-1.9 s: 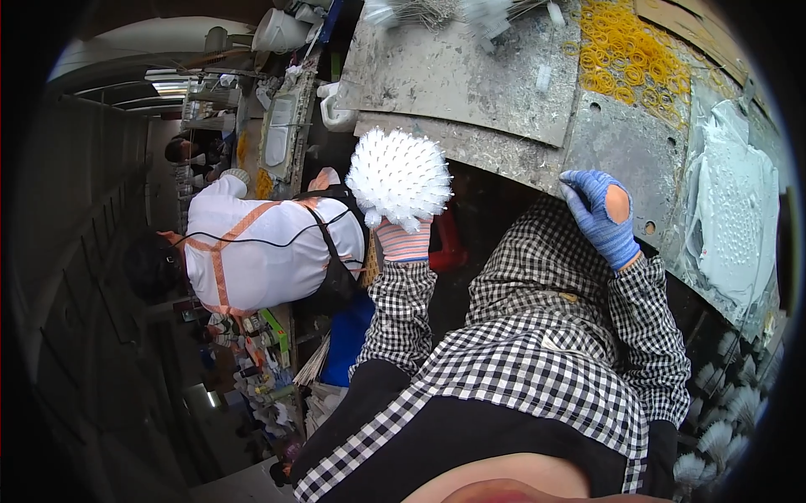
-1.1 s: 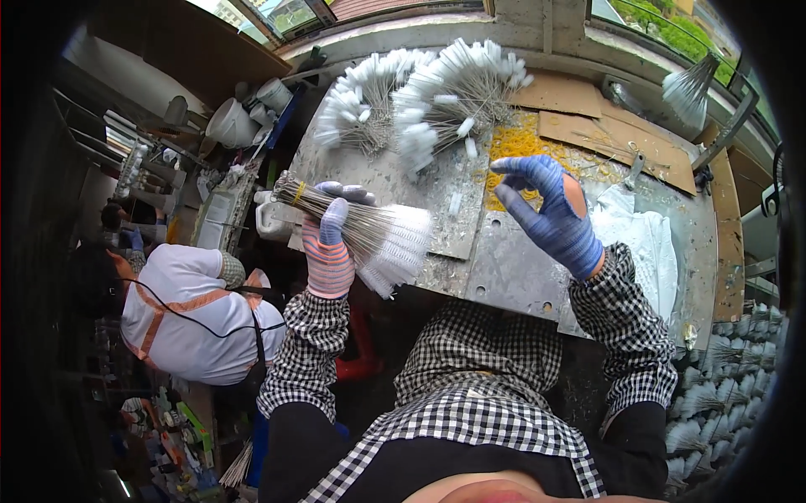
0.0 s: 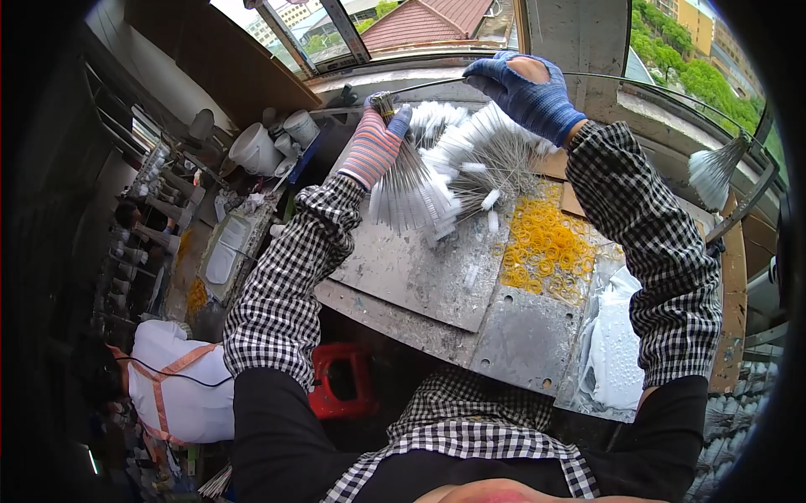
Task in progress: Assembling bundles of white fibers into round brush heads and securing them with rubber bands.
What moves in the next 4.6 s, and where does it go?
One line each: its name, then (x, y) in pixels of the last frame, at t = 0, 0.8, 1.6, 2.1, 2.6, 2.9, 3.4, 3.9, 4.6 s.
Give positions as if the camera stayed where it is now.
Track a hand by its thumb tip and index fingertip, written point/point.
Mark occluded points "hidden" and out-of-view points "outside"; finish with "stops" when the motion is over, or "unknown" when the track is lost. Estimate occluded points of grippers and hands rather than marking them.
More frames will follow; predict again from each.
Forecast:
bundle of white wire-stem brushes: (405, 179) (455, 172) (645, 139) (634, 149) stops
bundle of white wire-stem brushes: hidden hidden hidden (447, 193) (449, 200) (446, 213) (429, 242) (401, 268) (410, 308)
left hand: (402, 111)/(395, 106) (463, 100)/(454, 99) (632, 194)/(631, 159) (480, 214)/(476, 193) (494, 229)/(474, 191) (467, 233)/(467, 227) (443, 262)/(450, 248) (427, 282)/(434, 265) (439, 299)/(438, 289)
right hand: (474, 80)/(473, 72) (485, 91)/(478, 80) (606, 264)/(605, 252) (494, 194)/(484, 181) (498, 188)/(493, 167) (511, 187)/(497, 165) (489, 264)/(481, 262) (450, 254)/(456, 223) (474, 218)/(469, 184)

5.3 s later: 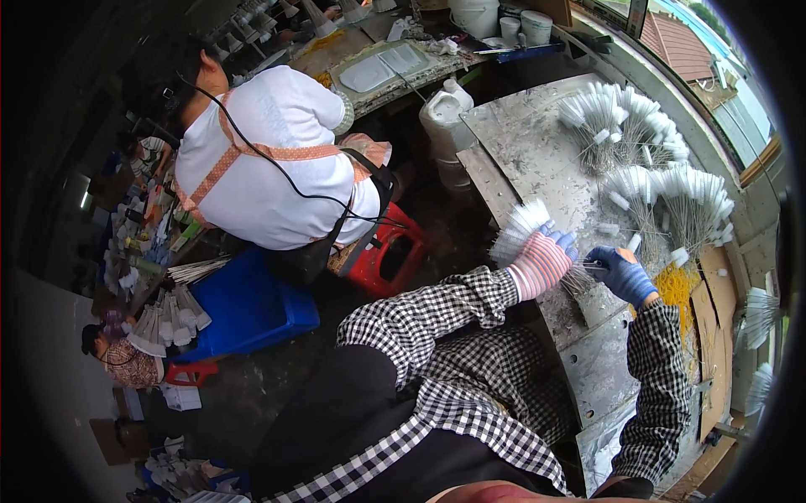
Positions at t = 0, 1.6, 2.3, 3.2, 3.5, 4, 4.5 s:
bundle of white wire-stem brushes: (539, 245) (660, 358) (630, 359) hidden hidden hidden hidden
left hand: (572, 257)/(573, 246) (688, 364)/(706, 349) (631, 409)/(655, 410) (640, 383)/(648, 386) (665, 400)/(669, 401) (645, 382)/(642, 378) (634, 407)/(635, 399)
right hand: (593, 265)/(594, 259) (609, 356)/(625, 336) (614, 342)/(631, 336) (600, 348)/(619, 340) (608, 341)/(625, 328) (561, 336)/(580, 314) (576, 338)/(596, 320)

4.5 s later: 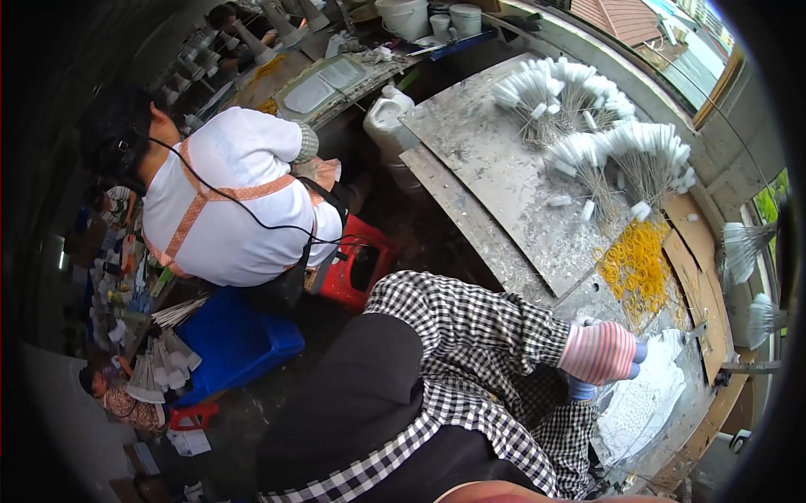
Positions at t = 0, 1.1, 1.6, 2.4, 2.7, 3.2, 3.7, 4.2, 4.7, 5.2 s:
bundle of white wire-stem brushes: hidden hidden (609, 324) hidden hidden hidden hidden hidden (658, 381) (645, 359)
left hand: (626, 371)/(626, 363) (649, 341)/(660, 343) (639, 340)/(646, 348) (678, 442)/(682, 441) (678, 436)/(682, 438) (680, 438)/(683, 439) (675, 442)/(678, 441) (673, 446)/(675, 445) (671, 444)/(687, 446) (648, 376)/(660, 372)
right hand: (551, 314)/(567, 294) (586, 318)/(605, 306) (578, 317)/(591, 314) (631, 394)/(644, 386) (653, 393)/(666, 388) (645, 390)/(660, 388) (634, 390)/(644, 388) (630, 395)/(646, 391) (631, 395)/(653, 394) (619, 374)/(652, 359)

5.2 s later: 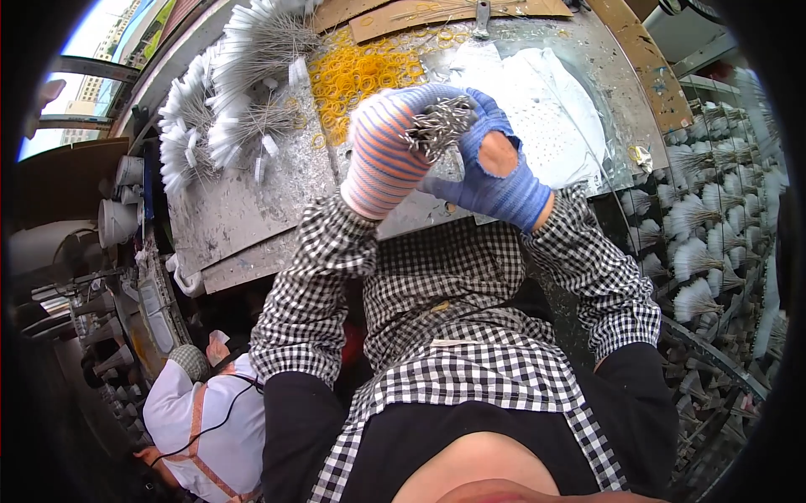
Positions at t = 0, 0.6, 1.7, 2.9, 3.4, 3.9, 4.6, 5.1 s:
bundle of white wire-stem brushes: (431, 126) (297, 143) (237, 299) (316, 166) (377, 148) (372, 163) (390, 156) (366, 174)
left hand: (460, 125)/(463, 103) (353, 175)/(348, 176) (263, 281)/(251, 258) (352, 129)/(354, 108) (403, 136)/(399, 121) (401, 135)/(406, 109) (366, 180)/(393, 158) (363, 182)/(383, 170)
right hand: (439, 167)/(436, 114) (481, 444)/(472, 411) (361, 166)/(346, 158) (310, 155)/(290, 74) (345, 115)/(332, 73) (335, 121)/(318, 92) (520, 154)/(511, 148) (492, 177)/(485, 175)

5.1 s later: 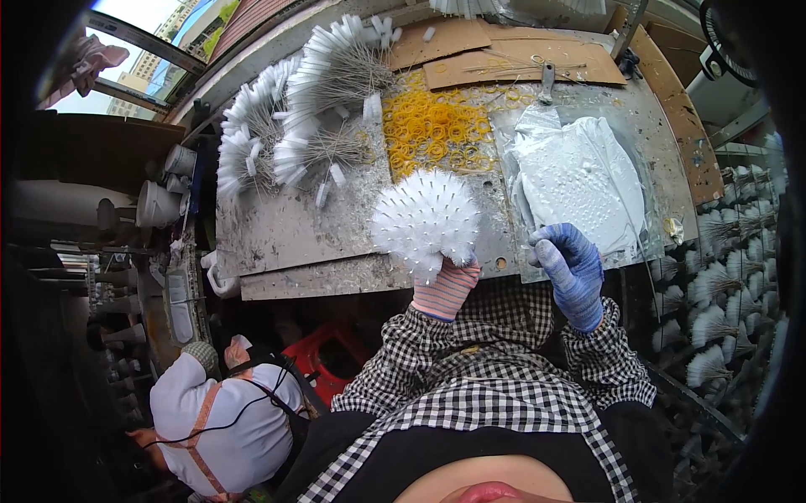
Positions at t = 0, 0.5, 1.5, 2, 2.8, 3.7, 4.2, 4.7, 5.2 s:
bundle of white wire-stem brushes: (426, 224) (419, 224) (528, 112) (562, 135) (582, 174) (557, 138) (571, 147) (578, 169) (495, 153)
yellow rubber band: hidden hidden (514, 57) (571, 64) (610, 185) hidden hidden (601, 184) (421, 121)
left hand: (422, 231)/(442, 222) (407, 237)/(429, 222) (548, 95)/(544, 99) (589, 102)/(587, 96) (589, 178)/(610, 168) (582, 89)/(575, 76) (592, 145)/(603, 128) (589, 177)/(601, 168) (492, 143)/(482, 124)
right hand: (541, 245)/(535, 242) (541, 251)/(534, 248) (536, 190)/(553, 168) (561, 176)/(575, 154) (565, 189)/(567, 176) (579, 166)/(586, 149) (566, 174)/(572, 161) (558, 187)/(564, 176) (599, 220)/(610, 212)

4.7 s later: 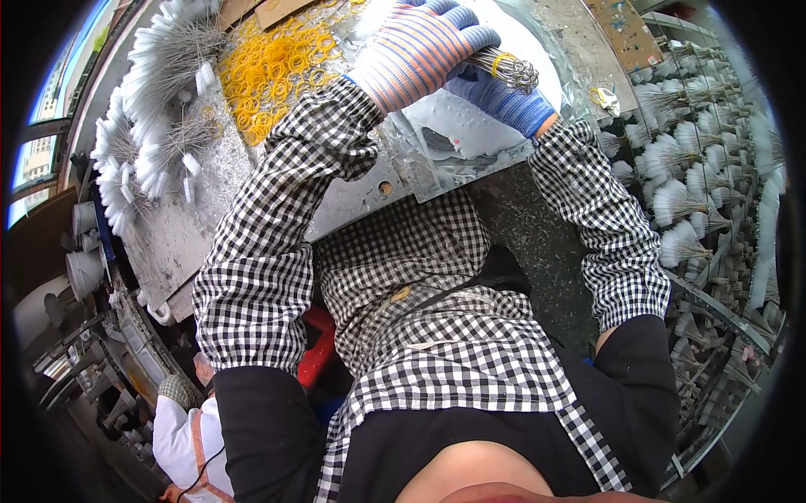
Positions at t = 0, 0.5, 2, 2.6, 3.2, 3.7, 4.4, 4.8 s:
bundle of white wire-stem brushes: (460, 53) (319, 66) (254, 183) (265, 183) (311, 187) (381, 222) (400, 219) (330, 202)
yellow rubber band: (496, 63) (212, 75) hidden (222, 254) hidden hidden hidden hidden
left hand: (472, 55)/(486, 42) (303, 56)/(296, 40) (232, 219)/(243, 191) (227, 225)/(237, 193) (326, 262)/(316, 252) (405, 265)/(393, 222) (432, 263)/(415, 217) (369, 236)/(351, 191)
right hand: (444, 82)/(450, 68) (492, 102)/(507, 87) (412, 235)/(417, 228) (395, 248)/(395, 238) (318, 214)/(297, 187) (378, 256)/(355, 227) (396, 267)/(377, 235) (383, 264)/(373, 227)

